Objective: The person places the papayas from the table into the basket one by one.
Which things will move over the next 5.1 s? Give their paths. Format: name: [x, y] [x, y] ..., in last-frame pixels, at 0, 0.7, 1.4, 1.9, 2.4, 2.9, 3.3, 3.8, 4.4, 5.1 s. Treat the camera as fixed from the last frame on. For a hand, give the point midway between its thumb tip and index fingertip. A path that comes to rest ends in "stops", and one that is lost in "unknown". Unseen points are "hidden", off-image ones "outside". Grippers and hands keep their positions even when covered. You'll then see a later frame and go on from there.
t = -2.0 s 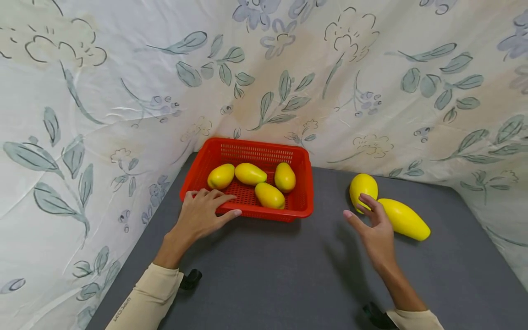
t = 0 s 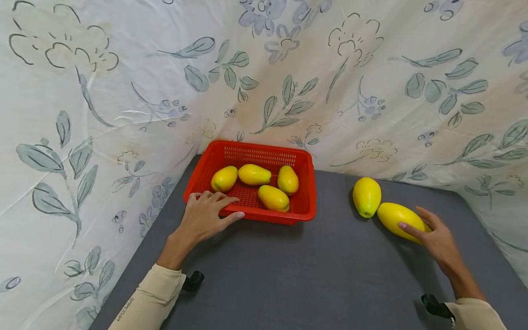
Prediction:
large yellow papaya: [403, 223] [402, 224] [400, 227] [396, 216] [383, 210] [367, 203] [349, 197] [326, 195] [301, 193] [253, 193]
right hand: [414, 215] [408, 218] [407, 221] [401, 209] [388, 204] [372, 198] [355, 194] [330, 192] [303, 190] [310, 191]

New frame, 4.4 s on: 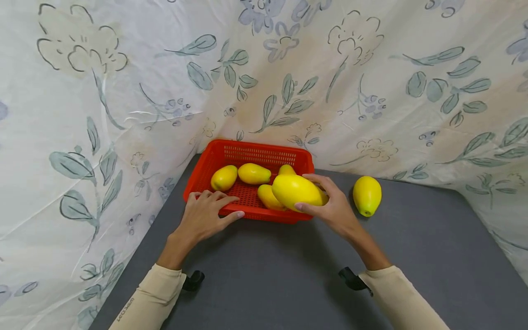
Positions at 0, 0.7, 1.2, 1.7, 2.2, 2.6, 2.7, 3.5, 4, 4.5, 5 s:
large yellow papaya: [299, 193] [248, 193] stops
right hand: [302, 190] [309, 191] [326, 191] [350, 190] [369, 189] [378, 190] [379, 190] [376, 192] [376, 193] [378, 196] [379, 198]

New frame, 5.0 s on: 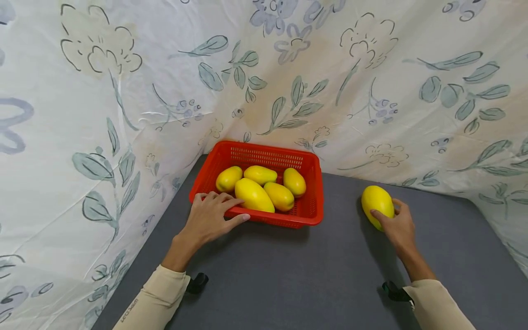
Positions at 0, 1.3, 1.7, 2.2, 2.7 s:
large yellow papaya with green tip: [378, 207] [354, 196] [340, 191] [313, 192] [294, 200]
right hand: [388, 204] [365, 194] [349, 190] [338, 188] unknown

